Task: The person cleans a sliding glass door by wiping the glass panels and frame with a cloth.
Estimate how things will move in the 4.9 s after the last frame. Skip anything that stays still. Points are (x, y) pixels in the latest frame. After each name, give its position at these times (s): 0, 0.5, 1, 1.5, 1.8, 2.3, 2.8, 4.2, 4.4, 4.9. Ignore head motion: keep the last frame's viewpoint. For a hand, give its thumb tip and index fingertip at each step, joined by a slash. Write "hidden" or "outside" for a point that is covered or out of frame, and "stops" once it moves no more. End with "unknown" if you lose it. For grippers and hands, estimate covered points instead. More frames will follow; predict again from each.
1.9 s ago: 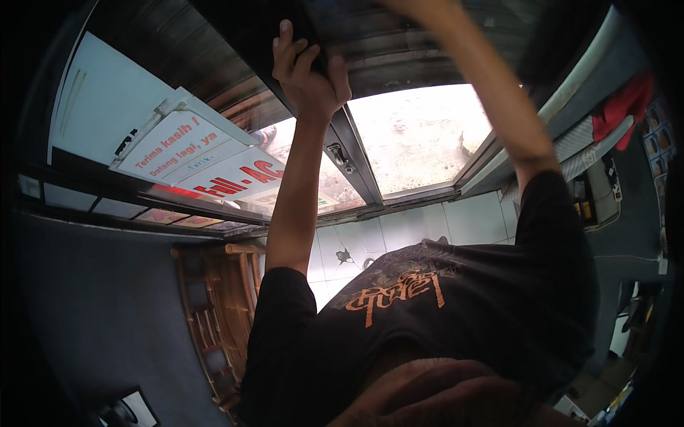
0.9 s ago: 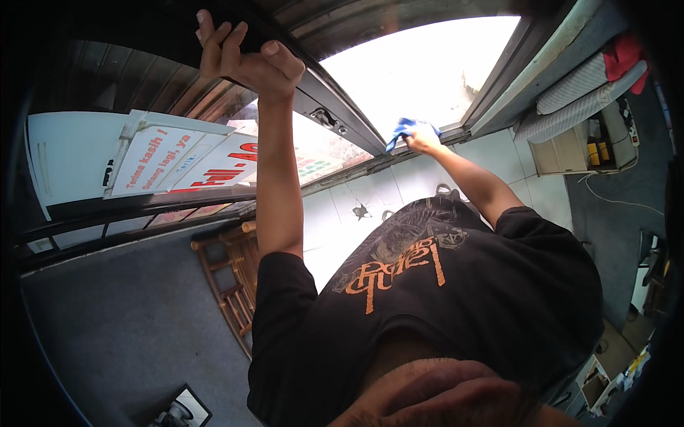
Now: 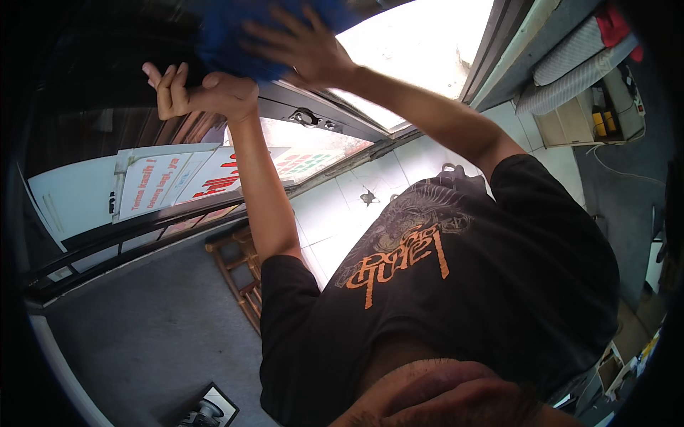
blue cleaning cloth: (262, 34) (444, 80) (447, 79) (387, 74) (357, 13) (479, 79) (481, 27) (455, 104) (398, 117) (476, 60)
left hand: (207, 71)/(187, 62) (205, 75)/(181, 74) (202, 68)/(176, 70) (185, 97)/(174, 100) (231, 120)/(233, 110) (251, 108)/(253, 95) (246, 134)/(256, 111) (241, 141)/(257, 121) (244, 140)/(259, 124) (248, 141)/(263, 120)
right hand: (288, 62)/(265, 43) (448, 96)/(442, 81) (444, 74)/(431, 82) (376, 80)/(358, 98) (360, 21)/outside (465, 67)/(455, 68) (440, 14)/(449, 2) (445, 94)/(436, 95) (403, 110)/(396, 106) (449, 44)/(437, 50)

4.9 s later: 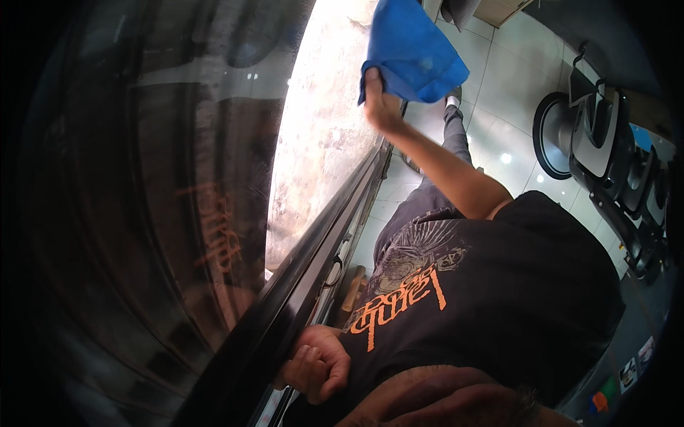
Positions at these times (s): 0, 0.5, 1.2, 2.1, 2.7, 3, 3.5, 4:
blue cleaning cloth: (413, 56) (383, 137) (359, 178) (352, 192) (344, 215) (360, 233) (296, 253) (337, 241)
left hand: (330, 394)/(317, 363) (324, 404)/(319, 375) (326, 403)/(315, 371) (319, 395)/(306, 363) (323, 378)/(306, 328) (338, 388)/(312, 339) (316, 346)/(337, 329) (388, 238)/(395, 240)
right hand: (369, 68)/(364, 84) (377, 130)/(367, 136) (363, 159)/(349, 171) (343, 189)/(336, 203) (354, 193)/(345, 208) (358, 258)/(350, 255) (285, 263)/(266, 258) (333, 247)/(316, 246)

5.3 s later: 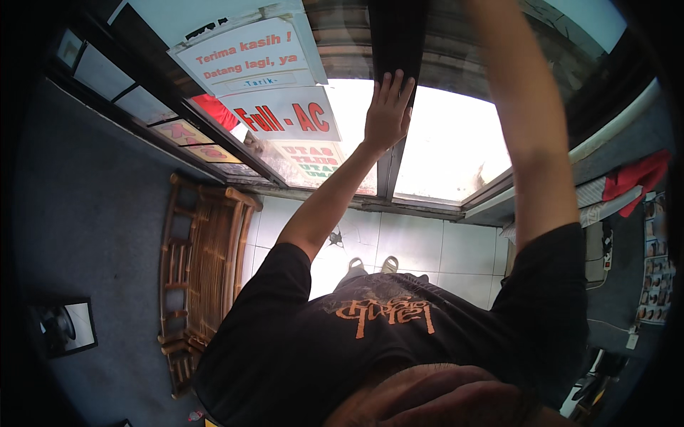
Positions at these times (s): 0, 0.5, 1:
blue cleaning cloth: hidden (394, 32) (397, 83)
left hand: (406, 110)/(408, 81) (369, 188)/(365, 163) (379, 5)/outside

